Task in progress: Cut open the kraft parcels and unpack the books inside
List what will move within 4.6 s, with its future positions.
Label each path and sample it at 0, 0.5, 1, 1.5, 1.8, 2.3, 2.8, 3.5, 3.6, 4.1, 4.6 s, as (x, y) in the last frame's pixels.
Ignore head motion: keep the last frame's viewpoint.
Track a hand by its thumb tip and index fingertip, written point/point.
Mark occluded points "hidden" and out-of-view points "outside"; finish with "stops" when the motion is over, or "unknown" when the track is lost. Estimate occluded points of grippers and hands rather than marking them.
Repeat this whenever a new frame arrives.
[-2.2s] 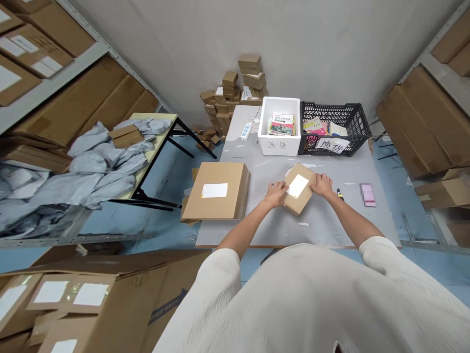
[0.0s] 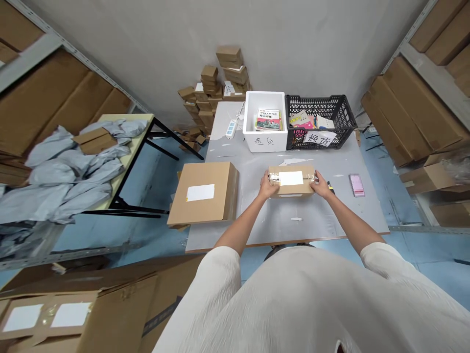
small kraft parcel with white labels: (292, 180) (292, 183) (292, 182) (292, 183) (292, 186) (293, 186) (293, 178) (293, 182) (293, 182) (304, 175) (296, 170)
right hand: (310, 182)/(315, 168) (310, 187)/(315, 168) (308, 183)/(313, 167) (310, 184)/(314, 177) (311, 185)/(312, 181) (307, 178)/(311, 170) (312, 169)/(317, 161) (311, 180)/(311, 176) (311, 180)/(310, 176) (322, 171)/(323, 165) (307, 170)/(309, 163)

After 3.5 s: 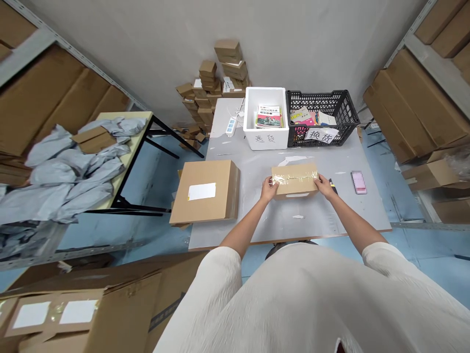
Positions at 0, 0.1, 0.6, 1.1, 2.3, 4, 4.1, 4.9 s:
small kraft parcel with white labels: (295, 179) (294, 179) (305, 172) (298, 168) (293, 169) (293, 179) stops
left hand: (278, 182)/(273, 177) (278, 182)/(273, 177) (289, 180)/(286, 173) (306, 169)/(306, 161) (290, 176)/(295, 170) (279, 186)/(272, 178) stops
right hand: (313, 178)/(312, 174) (313, 178)/(312, 173) (324, 169)/(325, 162) (309, 167)/(311, 160) (309, 169)/(307, 165) (327, 188)/(327, 184) (329, 192)/(331, 187) (330, 191)/(331, 186)

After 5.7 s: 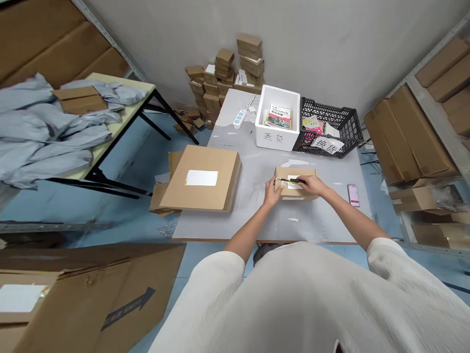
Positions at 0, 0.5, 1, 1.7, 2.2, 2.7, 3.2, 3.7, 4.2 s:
black and yellow utility knife: (296, 180) (292, 179) (292, 179) (297, 180) (317, 181) (341, 187) (334, 186) (328, 188) (329, 190)
left hand: (282, 186)/(276, 176) (283, 187)/(276, 175) (282, 187)/(277, 175) (283, 187)/(280, 176) (281, 187)/(287, 177) (295, 193)/(299, 181) (298, 197)/(301, 187) stops
right hand: (299, 183)/(295, 180) (296, 182)/(292, 179) (296, 181)/(292, 179) (303, 181)/(299, 181) (319, 183)/(315, 184) (343, 190)/(338, 188) (333, 188)/(328, 187) (326, 190)/(326, 192) (327, 193)/(328, 194)

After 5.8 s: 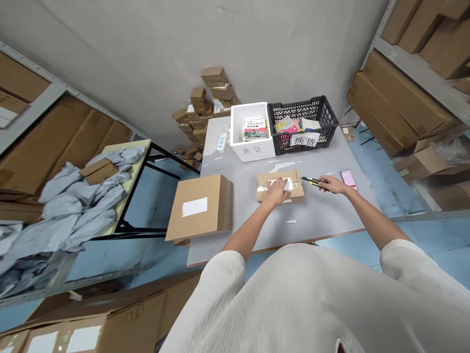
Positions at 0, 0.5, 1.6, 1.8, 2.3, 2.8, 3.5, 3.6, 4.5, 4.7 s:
black and yellow utility knife: (314, 182) (311, 186) (311, 185) (312, 183) (317, 173) (287, 175) (291, 188) (289, 189) (294, 177) (294, 185)
left hand: (287, 191)/(287, 181) (284, 187)/(285, 171) (284, 184)/(285, 173) (283, 182)/(284, 174) (284, 184)/(284, 175) (283, 200)/(280, 185) (267, 190)/(271, 187) (269, 188)/(272, 187) (280, 198)/(283, 178) (278, 200)/(283, 182)
right hand: (316, 184)/(316, 185) (314, 190)/(309, 183) (314, 188)/(309, 182) (314, 187)/(309, 180) (319, 178)/(316, 170) (289, 179)/(287, 175) (292, 193)/(293, 189) (291, 193)/(292, 191) (295, 181)/(297, 179) (293, 189)/(294, 187)

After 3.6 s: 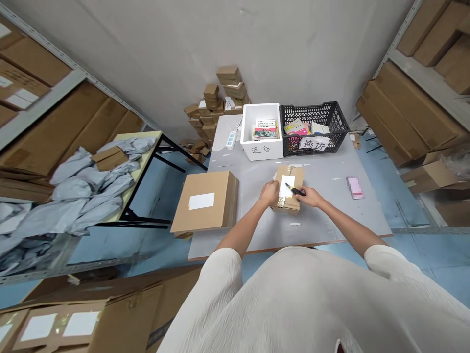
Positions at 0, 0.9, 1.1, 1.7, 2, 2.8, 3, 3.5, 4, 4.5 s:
small kraft parcel with white labels: (288, 187) (280, 186) stops
black and yellow utility knife: (296, 191) (301, 179) (301, 187) (311, 183) (309, 184) (310, 188) stops
left hand: (276, 189)/(279, 187) (286, 199)/(290, 179) (283, 201)/(290, 183) (290, 203)/(290, 189) (290, 203)/(291, 189) (290, 203)/(291, 188) (292, 200)/(291, 181) (287, 187)/(288, 175) stops
right hand: (297, 195)/(299, 193) (302, 184)/(304, 181) (299, 191)/(301, 189) (314, 185)/(312, 185) (310, 185)/(309, 184) (312, 189)/(311, 191) (315, 187)/(317, 189) (314, 191)/(309, 188) stops

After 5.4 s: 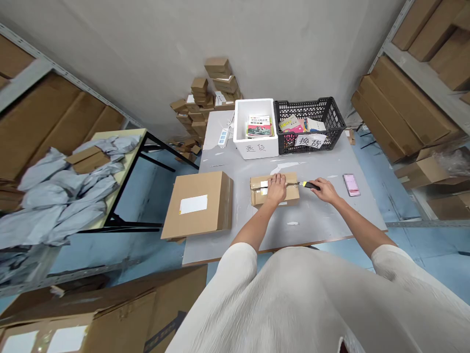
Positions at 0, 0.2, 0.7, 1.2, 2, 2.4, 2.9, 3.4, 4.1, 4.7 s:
small kraft parcel with white labels: (275, 188) (275, 188) (275, 188) (275, 189) (274, 190) (278, 189) (287, 192) (287, 190) (288, 194) (288, 182)
black and yellow utility knife: (311, 185) (313, 185) (314, 182) (317, 183) (317, 188) (303, 190) (312, 187) (314, 195) (319, 185) (299, 176)
left hand: (286, 184)/(286, 174) (286, 184)/(285, 175) (285, 183)/(285, 175) (279, 189)/(280, 181) (280, 203)/(275, 187) (272, 201)/(260, 187) (271, 185)/(266, 181) (278, 206)/(269, 196) (270, 195)/(261, 190) (271, 192)/(270, 182)
right hand: (313, 188)/(309, 182) (313, 188)/(309, 182) (314, 185)/(312, 178) (319, 189)/(319, 184) (317, 196)/(318, 193) (301, 192)/(303, 189) (310, 186)/(312, 185) (310, 193)/(313, 192) (315, 180)/(318, 181) (302, 178)/(301, 178)

